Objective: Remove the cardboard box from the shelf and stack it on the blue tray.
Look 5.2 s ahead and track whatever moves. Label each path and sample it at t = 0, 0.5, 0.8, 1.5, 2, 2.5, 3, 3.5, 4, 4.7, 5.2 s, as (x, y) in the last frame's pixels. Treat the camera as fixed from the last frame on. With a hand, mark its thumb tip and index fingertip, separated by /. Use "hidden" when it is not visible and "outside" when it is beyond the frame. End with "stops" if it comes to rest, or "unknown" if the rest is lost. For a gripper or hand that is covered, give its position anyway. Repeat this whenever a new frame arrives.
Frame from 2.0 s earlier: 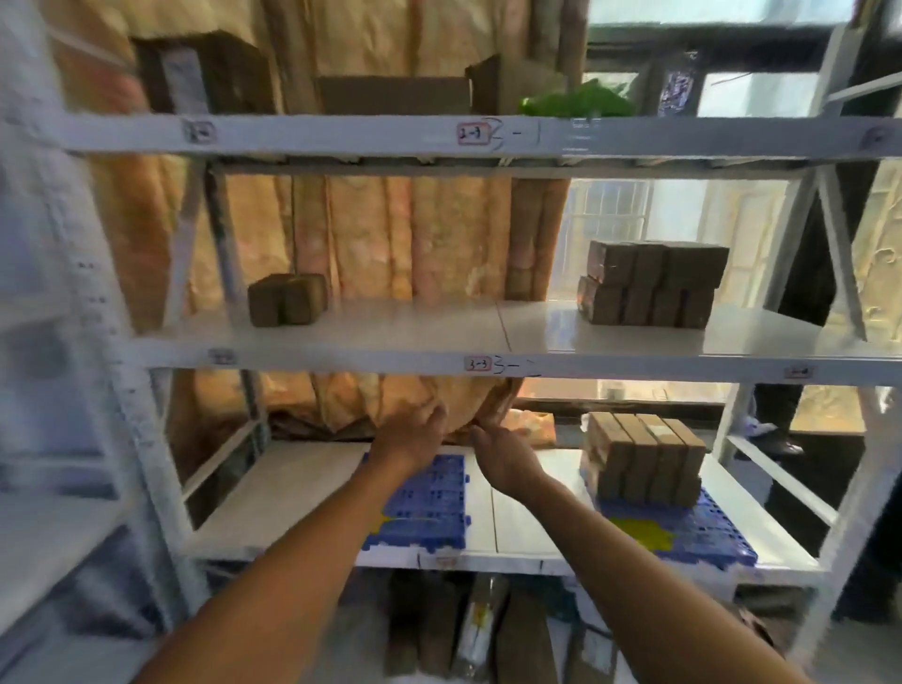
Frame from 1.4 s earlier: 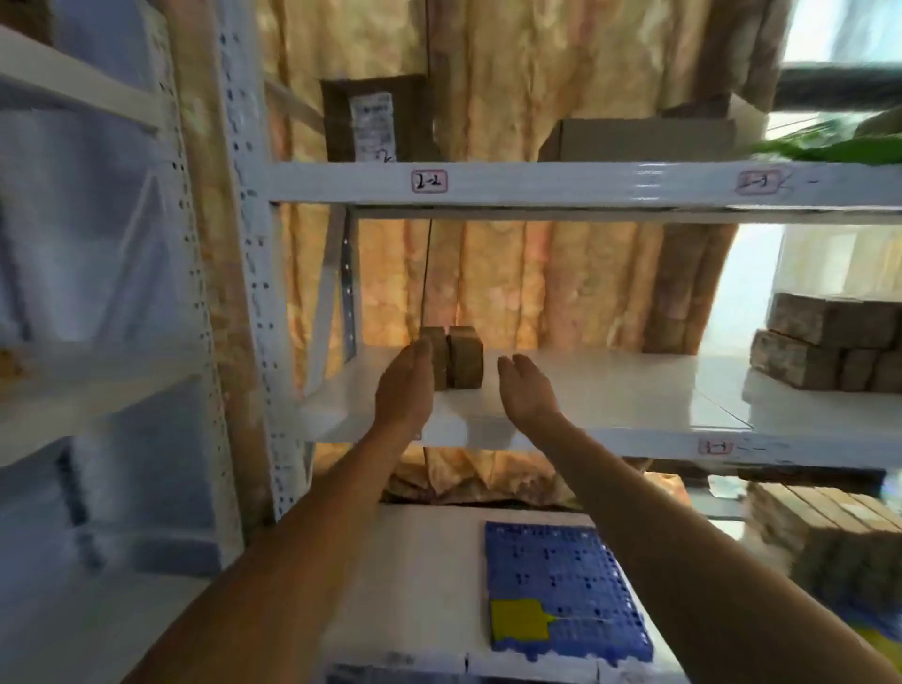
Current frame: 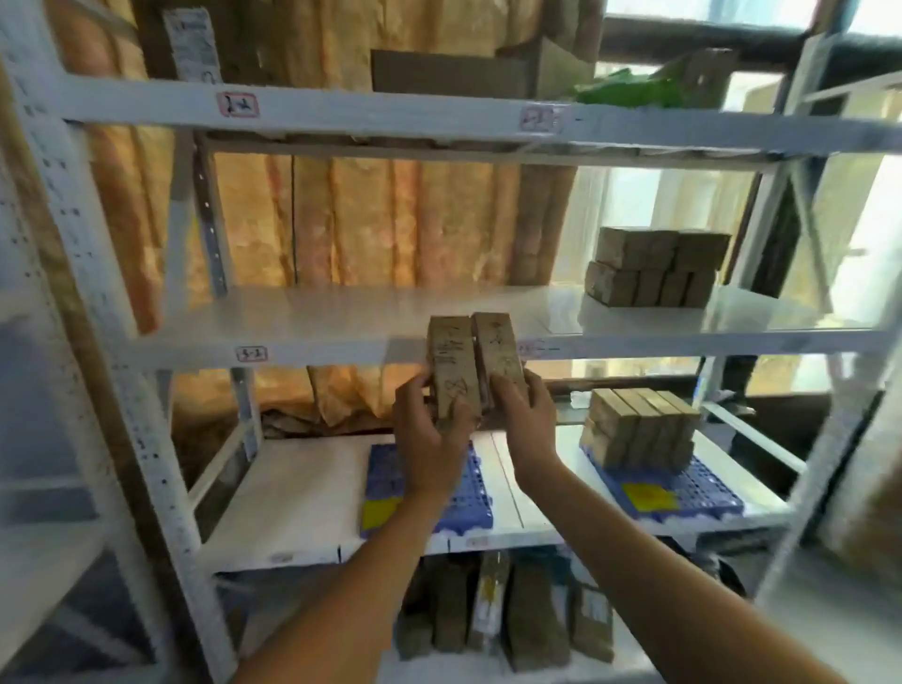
pair of small cardboard boxes: (475, 362) (714, 467) (704, 422) (635, 407) stops
pair of small cardboard boxes: (634, 248) (634, 248) (634, 248) (634, 248) (634, 248) (634, 248) (634, 248) (634, 248) (641, 247) (657, 232) (696, 273)
left hand: (459, 397)/(436, 374) (722, 479)/(698, 467) (721, 424)/(699, 422) (649, 378)/(625, 387) (643, 379)/(617, 385) (662, 391)/(653, 387) (786, 338)/(750, 340) (686, 281)/(670, 290) (633, 232)/(622, 237) (641, 231)/(641, 231) (676, 284)/(667, 277)
right hand: (494, 378)/(498, 372) (743, 481)/(745, 485) (729, 421)/(725, 430) (673, 379)/(663, 387) (693, 382)/(681, 396) (725, 379)/(712, 391) (763, 360)/(732, 365) (705, 284)/(697, 285) (680, 245)/(689, 236) (685, 236)/(691, 229) (730, 287)/(738, 274)

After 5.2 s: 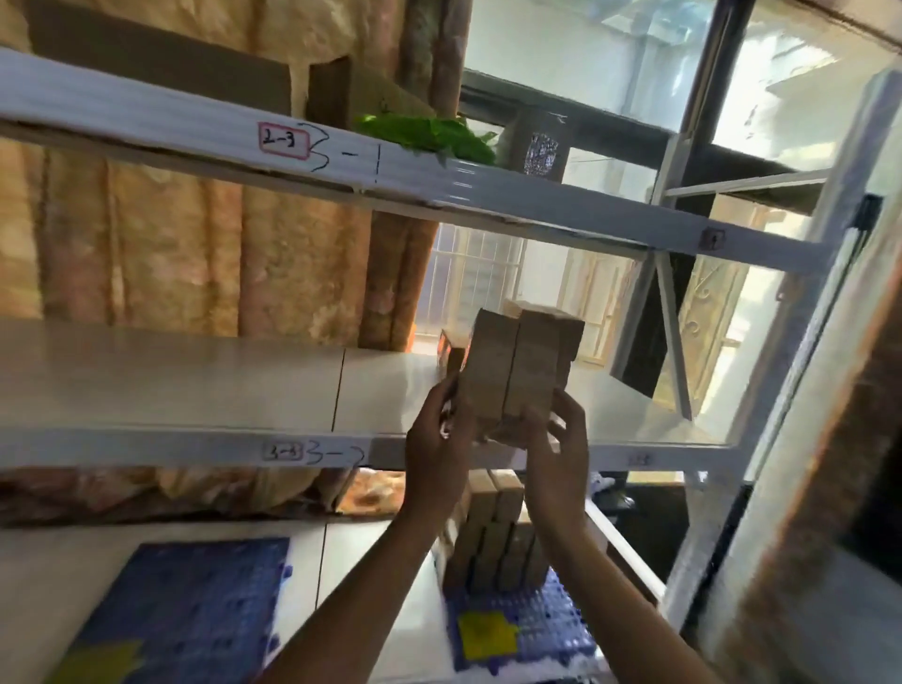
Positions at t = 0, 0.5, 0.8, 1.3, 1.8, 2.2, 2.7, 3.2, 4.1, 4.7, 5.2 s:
pair of small cardboard boxes: (510, 372) (302, 637) (106, 657) (119, 553) (144, 561) stops
pair of small cardboard boxes: (451, 353) (451, 353) (451, 353) (451, 353) (451, 353) (451, 353) (451, 353) (451, 353) (472, 363) (466, 355) (266, 612)
left hand: (469, 389)/(469, 375) outside/(222, 675) outside (64, 560)/(84, 565) (108, 560)/(111, 564) (91, 561)/(90, 566) (214, 573)/(227, 563) (420, 406)/(424, 400) (447, 342)/(443, 355) (433, 355)/(437, 353) outside/(191, 639)
right hand: (535, 401)/(548, 383) outside/(353, 658) outside/(159, 648) (124, 565)/(137, 555) (158, 560)/(170, 556) (167, 562)/(202, 557) (255, 569)/(289, 545) (462, 429)/(480, 420) (497, 344)/(498, 360) (483, 372)/(500, 370) (276, 673)/(307, 656)

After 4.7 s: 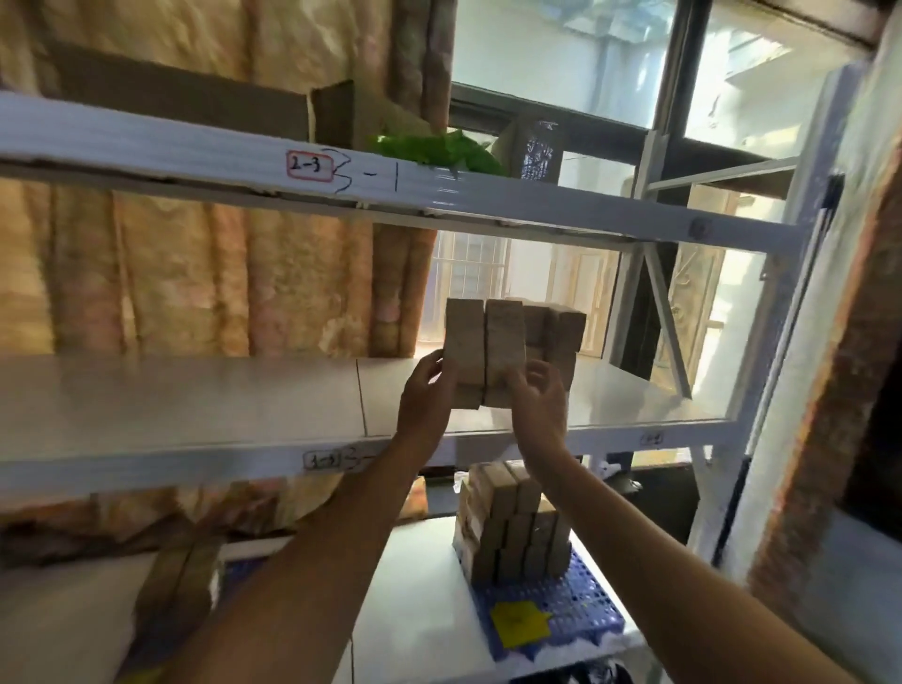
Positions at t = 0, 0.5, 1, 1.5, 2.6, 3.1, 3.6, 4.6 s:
pair of small cardboard boxes: (485, 353) (341, 593) (194, 665) (275, 581) (253, 573) stops
small cardboard box: (536, 329) (536, 329) (536, 329) (536, 329) (536, 329) (536, 329) (536, 329) (539, 303)
small cardboard box: (567, 330) (567, 330) (567, 330) (567, 330) (567, 330) (567, 330) (567, 330) (573, 307)
left hand: (457, 354)/(457, 353) (285, 681)/(273, 633) outside (238, 608)/(237, 608) (199, 571)/(202, 562) (428, 504)/(444, 523) (550, 387)/(536, 389) (540, 287)/(532, 311)
right hand: (506, 366)/(520, 364) (358, 654)/(383, 637) outside/(213, 675) (255, 590)/(288, 585) (292, 555)/(324, 559) (462, 509)/(463, 487) (613, 403)/(614, 401) (586, 307)/(577, 310)

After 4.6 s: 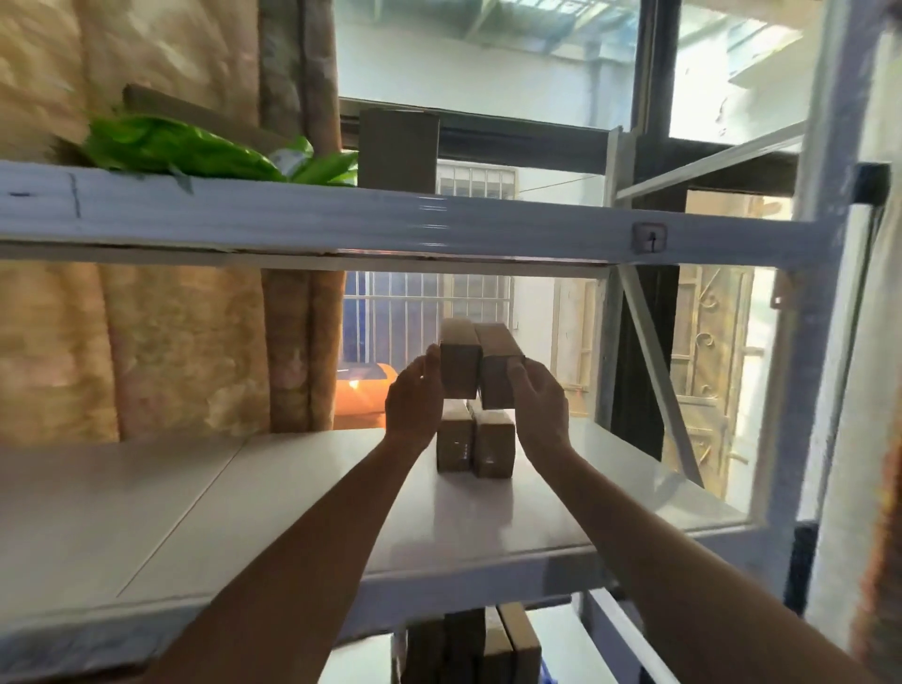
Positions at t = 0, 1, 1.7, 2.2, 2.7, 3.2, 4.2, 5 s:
small cardboard box: (459, 358) outside outside outside outside outside outside outside
small cardboard box: (499, 362) outside outside outside outside outside hidden hidden
left hand: (431, 341)/(446, 371) outside outside outside outside outside outside (422, 407)/(419, 415)
right hand: (514, 362)/(510, 365) outside outside outside outside outside outside (514, 410)/(520, 425)

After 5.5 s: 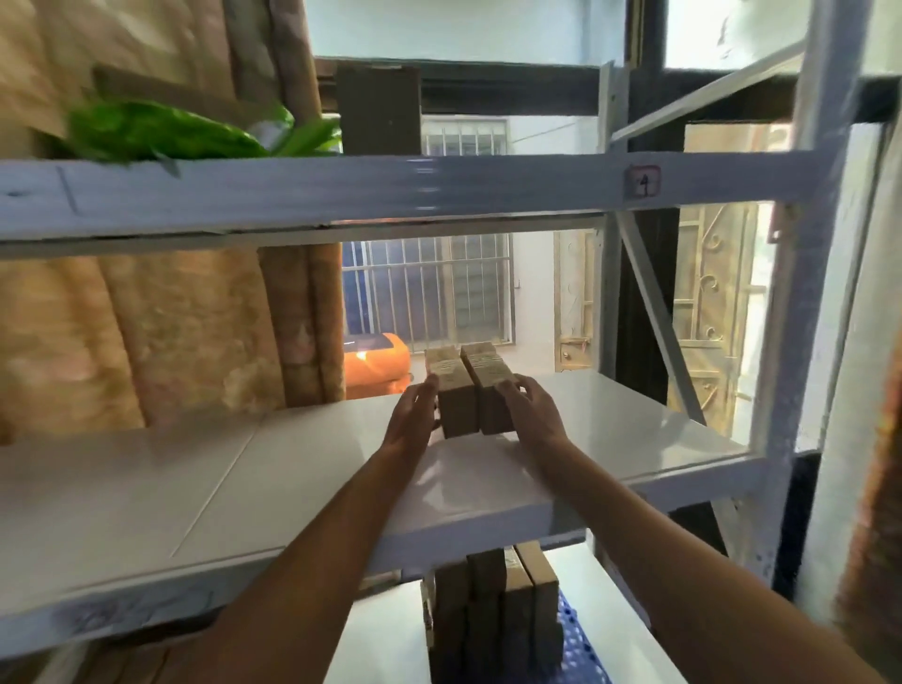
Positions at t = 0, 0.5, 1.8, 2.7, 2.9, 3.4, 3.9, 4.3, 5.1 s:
pair of small cardboard boxes: (471, 389) (282, 484) (134, 663) (100, 673) (86, 675) (68, 683) stops
left hand: (438, 372)/(445, 387) (170, 544)/(167, 531) (78, 669)/(86, 674) (22, 679)/outside outside/(22, 678) outside outside/(97, 654) outside/(94, 660) outside/(14, 669)
right hand: (499, 380)/(502, 379) (269, 547)/(314, 510) (116, 663)/(148, 650) (135, 659)/outside (135, 656)/outside outside (168, 655)/(205, 622) (210, 646)/(241, 626) (202, 636)/(201, 640)

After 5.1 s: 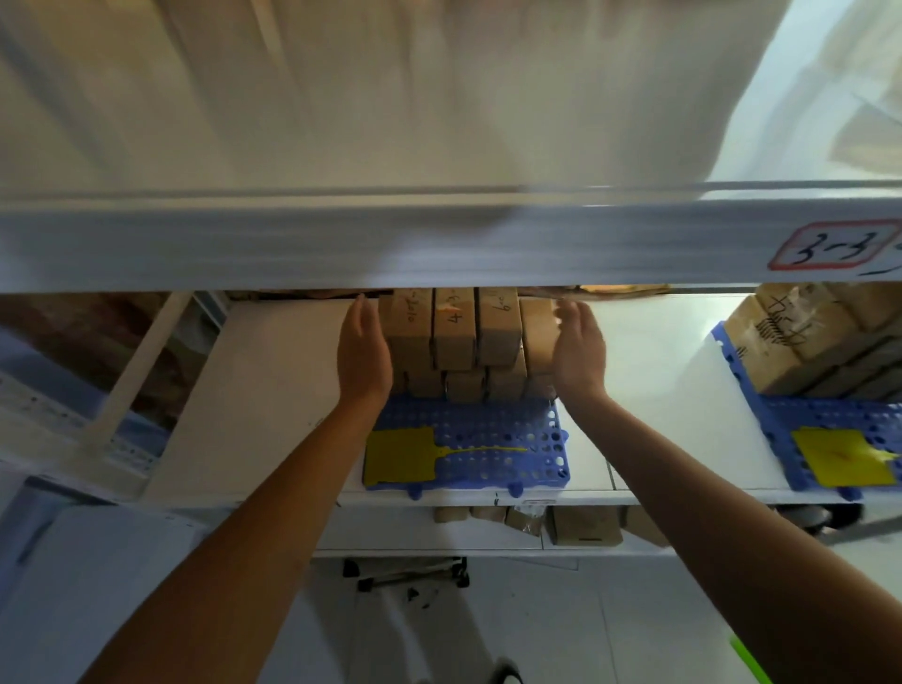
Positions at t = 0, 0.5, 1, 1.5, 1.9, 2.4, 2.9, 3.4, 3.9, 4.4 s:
blue plastic tray with yellow tag: (467, 419) (467, 419) (466, 422) (502, 423) stops
left hand: (367, 306)/(361, 298) (369, 367)/(388, 372) (352, 393)/(377, 398) (383, 393)/(406, 398) (395, 396)/(414, 399) (392, 407)/(393, 420) (622, 488)/(593, 492) (850, 417)/(805, 414) (804, 390)/(769, 376) (793, 380)/(786, 370)
right hand: (570, 307)/(552, 310) (561, 351)/(547, 362) (563, 415)/(552, 403) (596, 416)/(580, 404) (599, 416)/(584, 406) (620, 400)/(614, 403) (883, 485)/(853, 460) outside outside outside

